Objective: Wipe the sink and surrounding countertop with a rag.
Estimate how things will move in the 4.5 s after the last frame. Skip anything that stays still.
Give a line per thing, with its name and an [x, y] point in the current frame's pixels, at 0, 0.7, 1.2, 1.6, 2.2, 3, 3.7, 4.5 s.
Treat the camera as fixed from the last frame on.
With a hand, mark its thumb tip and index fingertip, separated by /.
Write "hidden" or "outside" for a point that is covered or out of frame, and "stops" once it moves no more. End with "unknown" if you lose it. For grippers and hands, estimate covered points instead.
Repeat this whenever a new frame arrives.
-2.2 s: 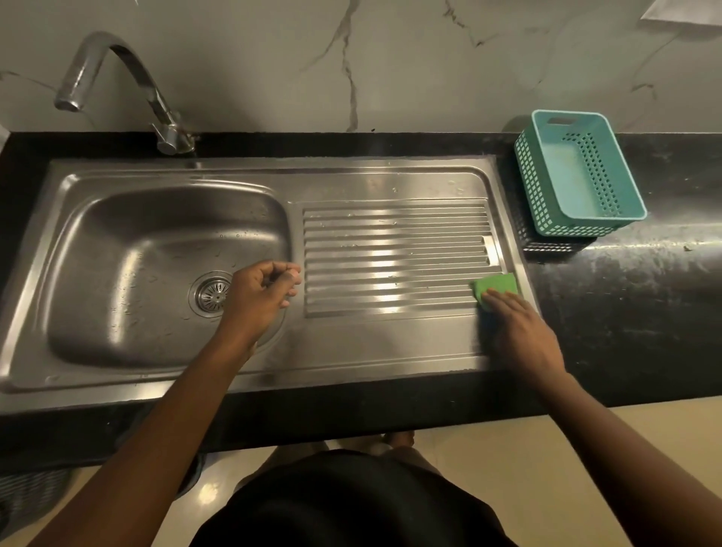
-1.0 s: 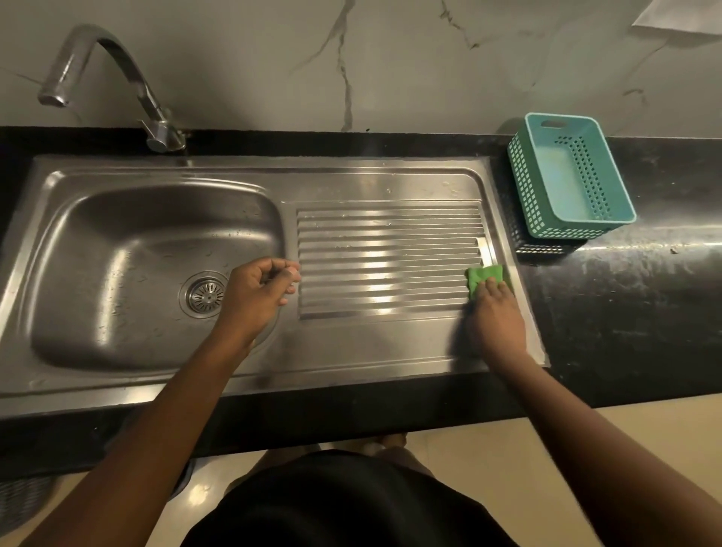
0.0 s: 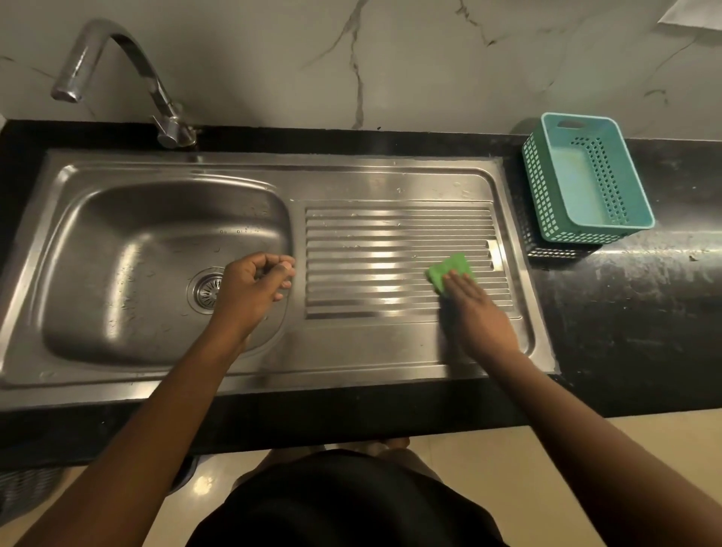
green rag: [450, 275] [317, 269] [479, 264] [343, 260] [478, 244] [345, 257] [387, 245] [471, 250]
left hand: [287, 264]/[294, 261] [261, 262]/[269, 257] [270, 264]/[277, 261] [273, 268]/[282, 263] [283, 260]/[291, 257] [290, 259]/[300, 255] [311, 264]/[319, 261] [287, 251]/[295, 245]
right hand: [458, 306]/[449, 276] [314, 305]/[308, 267] [483, 305]/[479, 263] [333, 293]/[333, 253] [480, 283]/[476, 247] [357, 289]/[342, 257] [373, 281]/[375, 243] [455, 283]/[464, 251]

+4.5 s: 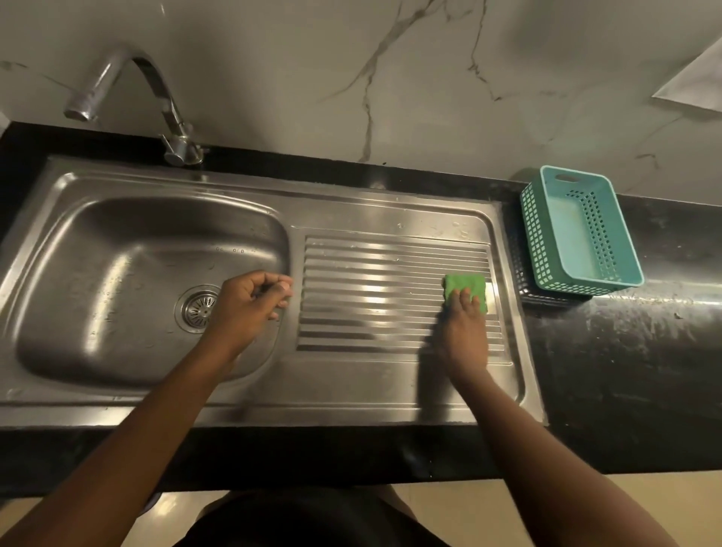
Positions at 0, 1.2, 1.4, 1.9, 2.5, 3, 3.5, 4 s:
green rag: [465, 292] [315, 266] [316, 262] [474, 273] [322, 250] [466, 256] [300, 236] [459, 243]
left hand: [283, 284]/[292, 279] [259, 291]/[267, 287] [249, 291]/[258, 287] [251, 290]/[261, 287] [275, 285]/[283, 282] [295, 285]/[304, 283] [263, 281]/[271, 279] [279, 280]/[285, 281]
right hand: [447, 324]/[458, 292] [299, 302]/[300, 262] [324, 304]/[315, 269] [466, 304]/[467, 298] [333, 286]/[314, 256] [451, 279]/[457, 257] [292, 273]/[282, 236] [462, 274]/[455, 244]

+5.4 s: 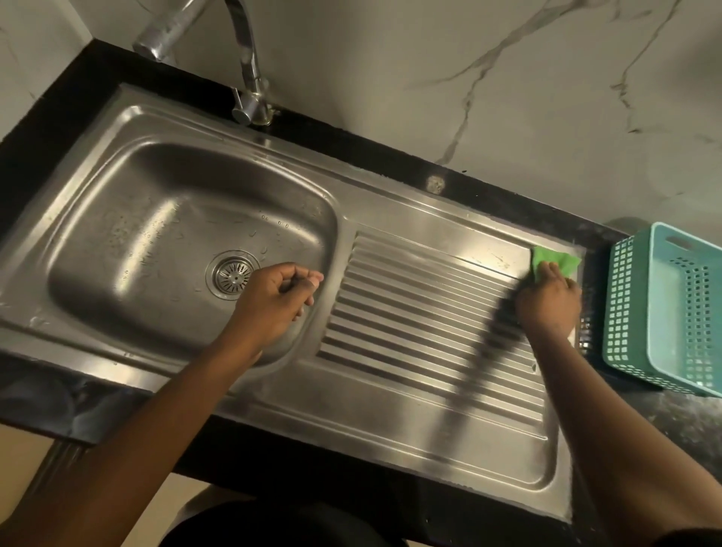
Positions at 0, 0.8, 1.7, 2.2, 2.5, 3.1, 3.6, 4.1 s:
green rag: [555, 265] [441, 231] [368, 192] [531, 249] [441, 226] [335, 245] [297, 354] [328, 389]
left hand: [312, 282]/[320, 280] [312, 280]/[321, 279] [280, 284]/[290, 283] [286, 292]/[295, 290] [272, 298]/[282, 296] [223, 309]/[238, 304] [215, 338]/[229, 332] [159, 370]/[170, 372]
right hand: [536, 291]/[540, 276] [443, 267]/[441, 234] [352, 222]/[354, 203] [515, 286]/[514, 258] [425, 259]/[423, 232] [346, 296]/[324, 254] [291, 398]/[279, 356] [339, 429]/[319, 409]

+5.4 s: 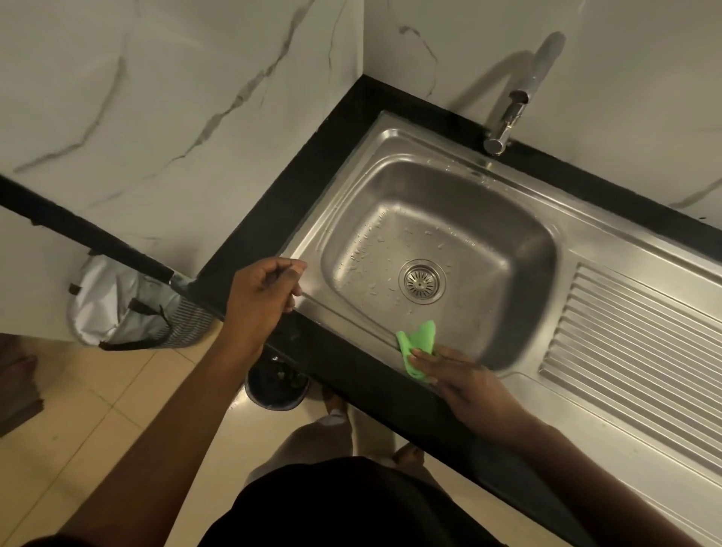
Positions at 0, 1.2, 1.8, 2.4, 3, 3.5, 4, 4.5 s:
green rag: [417, 348] [310, 284] [311, 210] [317, 219] [311, 219] [383, 122] [385, 128] [502, 192]
left hand: [298, 267]/[304, 265] [280, 221]/[288, 218] [269, 219]/[277, 215] [264, 225]/[271, 220] [286, 210]/[294, 208] [294, 209]/[301, 209] [300, 211]/[305, 209] [323, 214]/[331, 209]
right hand: [437, 382]/[412, 354] [316, 311]/[300, 300] [318, 228]/[311, 215] [323, 234]/[313, 228] [321, 234]/[313, 225] [393, 132]/[389, 126] [387, 153]/[380, 121] [509, 232]/[499, 187]

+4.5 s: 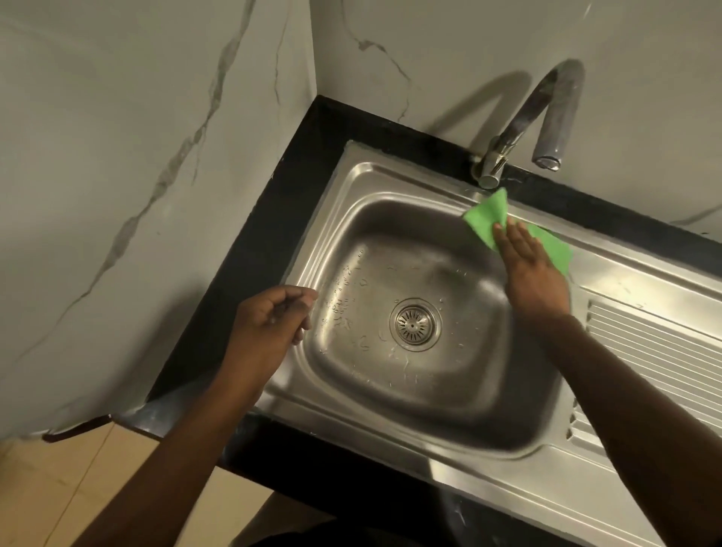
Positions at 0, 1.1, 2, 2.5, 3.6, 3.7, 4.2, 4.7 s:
green rag: [508, 230] [372, 169] [581, 321] [547, 461] outside outside outside [399, 495]
left hand: [306, 300]/[316, 295] [309, 304]/[320, 297] [406, 334]/[422, 336] [447, 346]/[461, 350] [547, 541]/[563, 544] [557, 546]/[572, 546] [492, 541]/[510, 539] [341, 479]/[353, 477]
right hand: [519, 275]/[504, 225] [379, 205]/[362, 166] [577, 362]/[572, 322] [536, 514]/[532, 458] outside outside/[532, 532] outside outside/[394, 492]

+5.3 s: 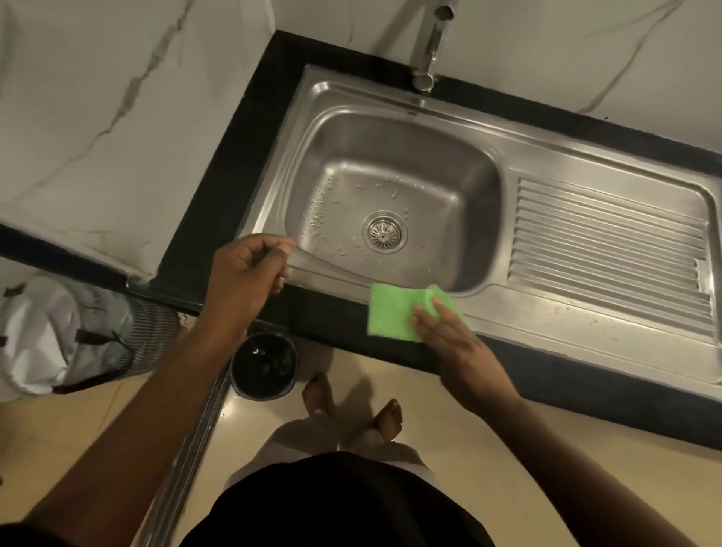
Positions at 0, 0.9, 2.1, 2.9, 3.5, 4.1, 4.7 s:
green rag: [408, 314] [202, 209] [317, 57] [344, 71] [526, 97] [451, 80] [691, 153]
left hand: [285, 247]/[294, 245] [205, 225]/[212, 218] [290, 188]/[296, 184] [324, 197]/[335, 187] [382, 198]/[395, 189] [401, 195]/[415, 187] [464, 199]/[474, 195]
right hand: [446, 349]/[415, 312] [236, 252]/[215, 244] [334, 84]/[314, 57] [362, 108]/[337, 77] [531, 129]/[525, 103] [446, 117]/[435, 84] [666, 188]/[668, 162]

